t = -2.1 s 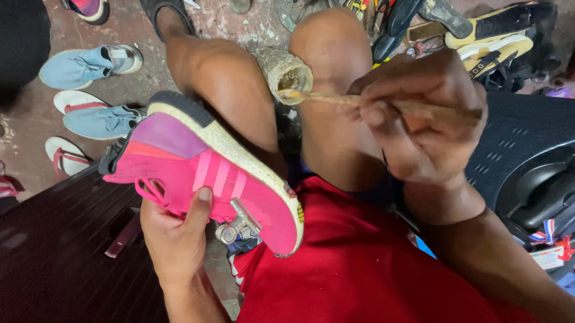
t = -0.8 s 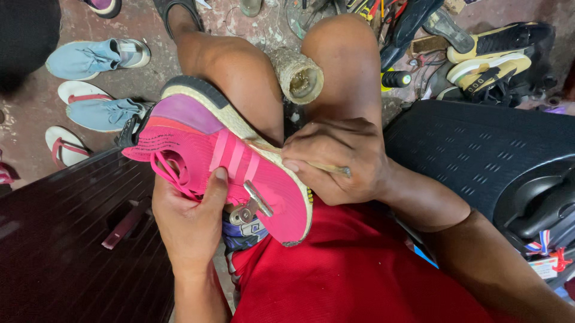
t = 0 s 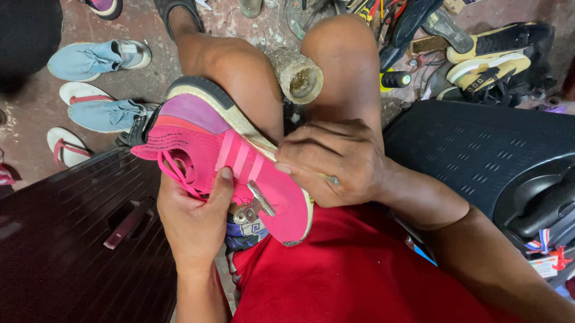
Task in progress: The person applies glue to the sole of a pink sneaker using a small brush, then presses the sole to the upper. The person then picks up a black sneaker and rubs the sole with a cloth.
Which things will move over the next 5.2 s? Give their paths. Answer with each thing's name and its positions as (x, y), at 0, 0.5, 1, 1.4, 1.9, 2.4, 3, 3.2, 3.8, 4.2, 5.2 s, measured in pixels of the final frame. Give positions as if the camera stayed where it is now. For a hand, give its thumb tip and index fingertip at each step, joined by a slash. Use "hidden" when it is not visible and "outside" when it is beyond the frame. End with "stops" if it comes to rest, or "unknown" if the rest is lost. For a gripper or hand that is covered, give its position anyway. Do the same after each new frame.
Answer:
pink sneaker with metal clip: (228, 160) (228, 160) (225, 160) (224, 160) (210, 162) (213, 161) (219, 161) stops
wooden glue applicator stick: (292, 162) (288, 158) (311, 177) (296, 167) (339, 93) (319, 83) (317, 169) (310, 170) (294, 168) (292, 165) (305, 172)
left hand: (226, 169)/(204, 147) (226, 170)/(206, 153) (223, 169)/(200, 150) (218, 170)/(198, 151) (206, 180)/(189, 166) (208, 177)/(186, 160) (216, 171)/(193, 153) stops
right hand: (286, 165)/(283, 153) (283, 166)/(277, 150) (305, 183)/(306, 174) (297, 176)/(291, 166) (322, 95)/(326, 86) (317, 88)/(317, 81) (310, 170)/(311, 161) (300, 175)/(303, 163) (288, 171)/(286, 165) (285, 166)/(282, 159) (296, 178)/(295, 170)

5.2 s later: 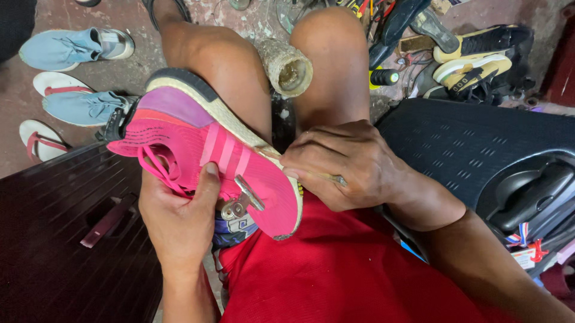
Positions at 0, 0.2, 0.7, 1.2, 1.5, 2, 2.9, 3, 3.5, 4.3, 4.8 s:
pink sneaker with metal clip: (213, 153) (210, 153) (209, 154) (157, 145) (204, 154) (190, 156) (201, 152) (201, 152) (206, 156) stops
wooden glue applicator stick: (301, 166) (306, 172) (308, 172) (395, 74) (325, 87) (284, 105) (295, 98) (295, 99) (278, 90) (279, 99) (280, 90)
left hand: (210, 164)/(186, 142) (207, 164)/(183, 140) (208, 166)/(183, 144) (179, 184)/(132, 167) (226, 192)/(222, 170) (231, 185)/(227, 172) (239, 175)/(241, 172) (241, 175)/(241, 172) (248, 182)/(246, 177) (253, 189)/(254, 170) (251, 187)/(251, 168)
right hand: (291, 172)/(291, 164) (298, 177)/(296, 167) (304, 182)/(296, 171) (430, 93)/(409, 65) (339, 118)/(318, 94) (281, 135)/(278, 115) (290, 141)/(288, 113) (289, 140)/(289, 113) (274, 136)/(273, 102) (282, 116)/(277, 111) (283, 113)/(275, 105)

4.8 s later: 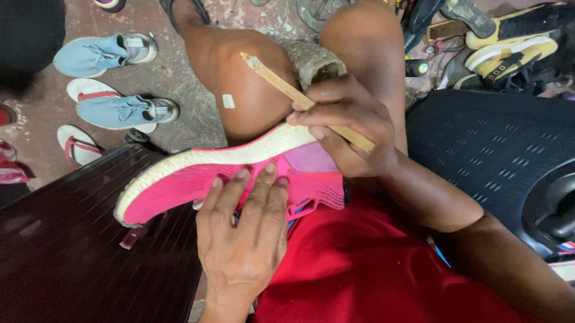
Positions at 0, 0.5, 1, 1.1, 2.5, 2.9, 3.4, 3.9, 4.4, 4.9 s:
pink sneaker with metal clip: (234, 172) (241, 180) (245, 176) (246, 176) (264, 130) (253, 121) (251, 129) (252, 123) (247, 122) (234, 139)
wooden glue applicator stick: (307, 102) (315, 116) (321, 105) (321, 103) (313, 70) (328, 56) (327, 58) (322, 56) (416, 54) (338, 103)
left hand: (277, 201)/(278, 182) (282, 205)/(267, 187) (283, 206)/(268, 180) (282, 204)/(268, 179) (293, 160)/(247, 139) (280, 141)/(255, 126) (297, 135)/(262, 115) (281, 133)/(253, 104) (247, 132)/(232, 111) (237, 156)/(222, 130)
right hand: (309, 125)/(302, 118) (315, 134)/(313, 133) (321, 124)/(311, 118) (323, 124)/(312, 118) (317, 97)/(307, 87) (326, 91)/(319, 65) (321, 106)/(320, 67) (315, 104)/(314, 63) (423, 64)/(407, 45) (332, 104)/(325, 91)

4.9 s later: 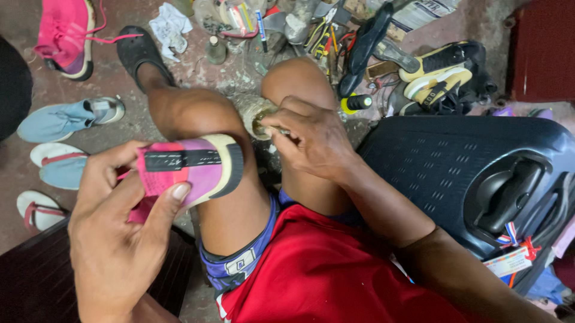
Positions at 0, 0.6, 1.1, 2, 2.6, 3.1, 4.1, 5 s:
pink sneaker with metal clip: (180, 170) (184, 170) (192, 168) (188, 163) stops
wooden glue applicator stick: (279, 131) (398, 86) (326, 117) (252, 126) (262, 134) (250, 137) (270, 119) (299, 131)
left hand: (184, 186)/(167, 164) (216, 179)/(194, 158) (208, 172)/(185, 155) (207, 167)/(190, 145) (203, 166)/(181, 139) (204, 168)/(187, 144) (197, 180)/(182, 147) (202, 167)/(178, 148)
right hand: (274, 133)/(266, 122) (420, 83)/(405, 80) (323, 128)/(333, 107) (243, 143)/(243, 134) (251, 148)/(252, 142) (241, 152)/(239, 149) (267, 125)/(264, 113) (298, 144)/(295, 132)

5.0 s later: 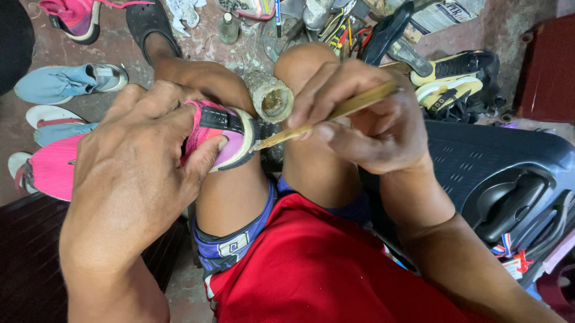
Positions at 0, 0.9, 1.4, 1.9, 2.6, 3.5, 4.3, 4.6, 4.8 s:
wooden glue applicator stick: (325, 118) (280, 124) (280, 135) (279, 125) (283, 99) (301, 135) (296, 145) (288, 148) (283, 149)
left hand: (218, 146)/(195, 124) (219, 147)/(196, 136) (219, 148)/(199, 134) (219, 151)/(198, 129) (211, 151)/(187, 140) (223, 154)/(200, 130) stops
right hand: (323, 131)/(322, 118) (271, 137)/(269, 128) (274, 150)/(267, 140) (275, 141)/(264, 130) (278, 106)/(279, 95) (293, 144)/(294, 139) (282, 156)/(283, 146) (277, 156)/(276, 148) (281, 159)/(276, 147)

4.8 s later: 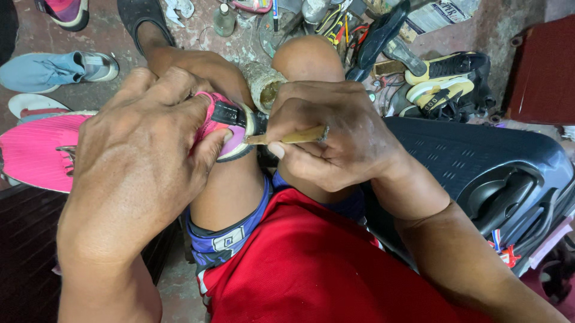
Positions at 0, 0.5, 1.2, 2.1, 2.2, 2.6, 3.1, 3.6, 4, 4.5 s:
pink sneaker with metal clip: (210, 127) (208, 129) (198, 128) (214, 130) (214, 130) (218, 132) (205, 132) (203, 134) (214, 130) (217, 129)
wooden glue applicator stick: (287, 137) (288, 124) (338, 87) (308, 128) (301, 129) (296, 135) (346, 103) (313, 99) (311, 131) (299, 133)
left hand: (224, 139)/(203, 118) (219, 144)/(204, 113) (214, 143)/(192, 122) (221, 142)/(207, 118) (220, 141)/(205, 119) (222, 145)/(208, 118) (216, 142)/(200, 125) (215, 141)/(196, 131) (223, 141)/(205, 118) (222, 138)/(208, 115)
right hand: (284, 148)/(279, 135) (281, 139)/(282, 125) (317, 90)/(317, 85) (302, 138)/(301, 131) (295, 138)/(293, 131) (285, 144)/(285, 136) (330, 111)/(328, 103) (301, 105)/(308, 101) (300, 138)/(307, 135) (290, 142)/(292, 137)

